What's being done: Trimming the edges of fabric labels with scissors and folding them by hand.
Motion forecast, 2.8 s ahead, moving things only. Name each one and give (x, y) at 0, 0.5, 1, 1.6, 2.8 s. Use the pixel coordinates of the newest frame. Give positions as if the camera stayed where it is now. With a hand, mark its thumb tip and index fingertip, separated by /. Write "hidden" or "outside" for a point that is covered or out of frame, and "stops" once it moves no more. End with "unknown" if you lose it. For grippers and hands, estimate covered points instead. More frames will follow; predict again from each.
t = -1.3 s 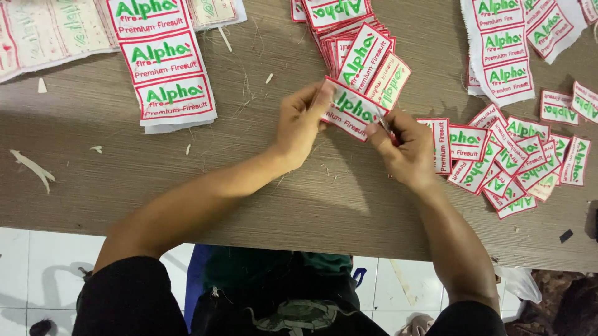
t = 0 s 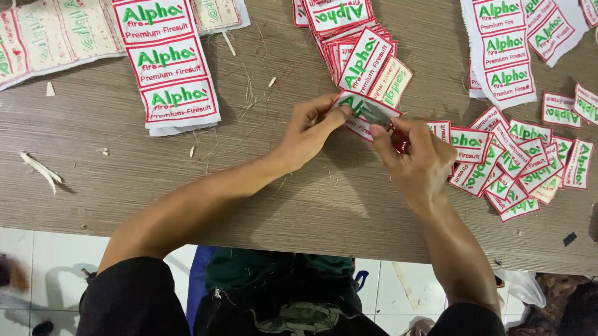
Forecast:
red-bordered Alpha fabric label: (365, 116) (365, 123) (370, 132) (370, 122) (369, 119)
red-handled thread snips: (392, 129) (391, 129) (406, 124) (411, 117) (388, 131)
left hand: (349, 106)/(359, 106) (355, 109)/(363, 108) (361, 118)/(367, 117) (366, 117)/(363, 102) (363, 124)/(359, 115)
right hand: (375, 125)/(397, 123) (373, 126)/(396, 121) (376, 126)/(403, 113) (407, 118)/(404, 118) (377, 131)/(394, 129)

